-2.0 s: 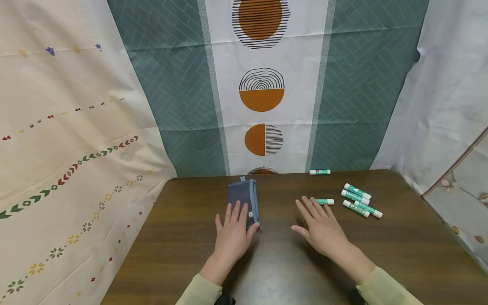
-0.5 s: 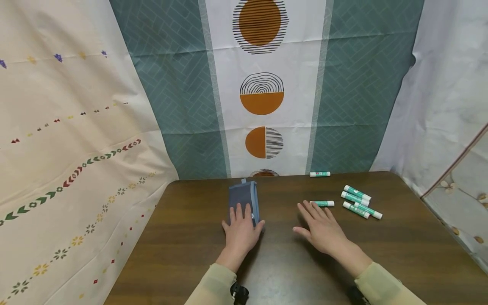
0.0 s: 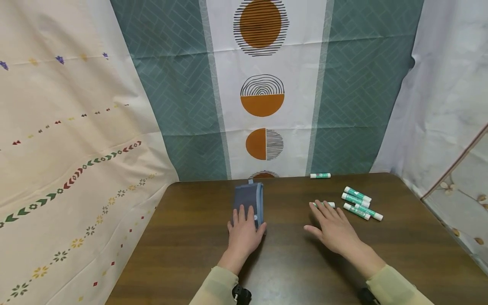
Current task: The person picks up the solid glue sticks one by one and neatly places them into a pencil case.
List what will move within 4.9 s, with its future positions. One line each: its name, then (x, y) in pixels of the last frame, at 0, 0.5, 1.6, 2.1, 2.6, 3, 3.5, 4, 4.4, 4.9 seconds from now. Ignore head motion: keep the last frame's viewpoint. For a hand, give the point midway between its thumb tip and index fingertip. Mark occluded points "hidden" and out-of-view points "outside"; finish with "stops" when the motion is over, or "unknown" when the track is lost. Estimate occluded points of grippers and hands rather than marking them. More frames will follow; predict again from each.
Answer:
green and white glue stick: (323, 205) (323, 205) (323, 205) (323, 205) (323, 205) (320, 205) (316, 205) (305, 205) (296, 205) (287, 207)
left hand: (255, 216) (254, 220) (254, 220) (255, 221) (254, 217) (253, 220) (253, 225) stops
right hand: (306, 216) (319, 213) (331, 205) (329, 206) (330, 209) (329, 210) (325, 209) (313, 210) (303, 212) (293, 213)

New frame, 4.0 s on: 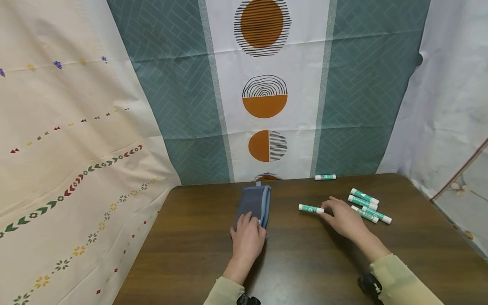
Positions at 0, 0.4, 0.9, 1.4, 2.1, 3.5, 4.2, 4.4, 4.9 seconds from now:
green and white glue stick: (311, 208) (302, 209) (292, 211) (281, 214) (270, 216) (261, 219) (258, 219) (258, 219) hidden
right hand: (319, 213) (309, 215) (299, 217) (288, 217) (277, 219) (266, 218) stops

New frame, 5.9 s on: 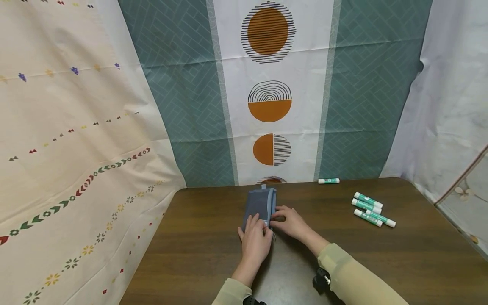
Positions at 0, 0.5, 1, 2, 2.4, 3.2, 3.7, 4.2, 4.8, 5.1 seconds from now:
right hand: (269, 220) (277, 216) (301, 200) (325, 185) (329, 185) (331, 185) (336, 185) (340, 188) (337, 189) (334, 186)

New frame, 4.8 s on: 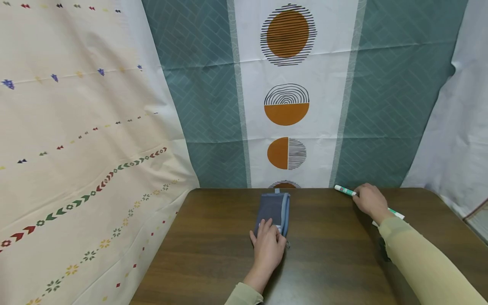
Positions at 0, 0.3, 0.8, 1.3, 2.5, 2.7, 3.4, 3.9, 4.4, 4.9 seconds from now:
green and white glue stick: (345, 191) (344, 188) (337, 188) (328, 194) (301, 216) (298, 219) (286, 221) (281, 222) (277, 223) (277, 223)
right hand: (354, 197) (351, 194) (344, 194) (335, 199) (307, 219) (304, 221) (294, 224) (288, 225) stops

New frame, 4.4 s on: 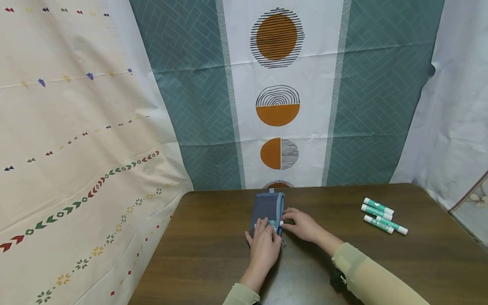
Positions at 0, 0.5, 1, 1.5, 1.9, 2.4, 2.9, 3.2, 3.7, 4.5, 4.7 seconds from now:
right hand: (279, 224) (280, 225) (278, 225) (277, 225) (277, 224) (285, 222) (299, 217) (311, 216) (330, 216) (358, 217) (365, 219)

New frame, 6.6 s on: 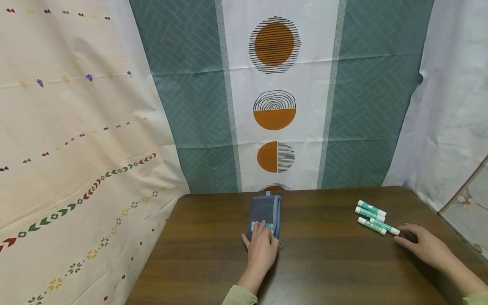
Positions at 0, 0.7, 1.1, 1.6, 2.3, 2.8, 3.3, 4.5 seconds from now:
green and white glue stick: (384, 226) (384, 226) (385, 226) (384, 226) (384, 227) (384, 226) (379, 222) (340, 232)
right hand: (396, 233) (396, 234) (396, 234) (396, 234) (396, 234) (396, 231) (391, 226) (351, 240)

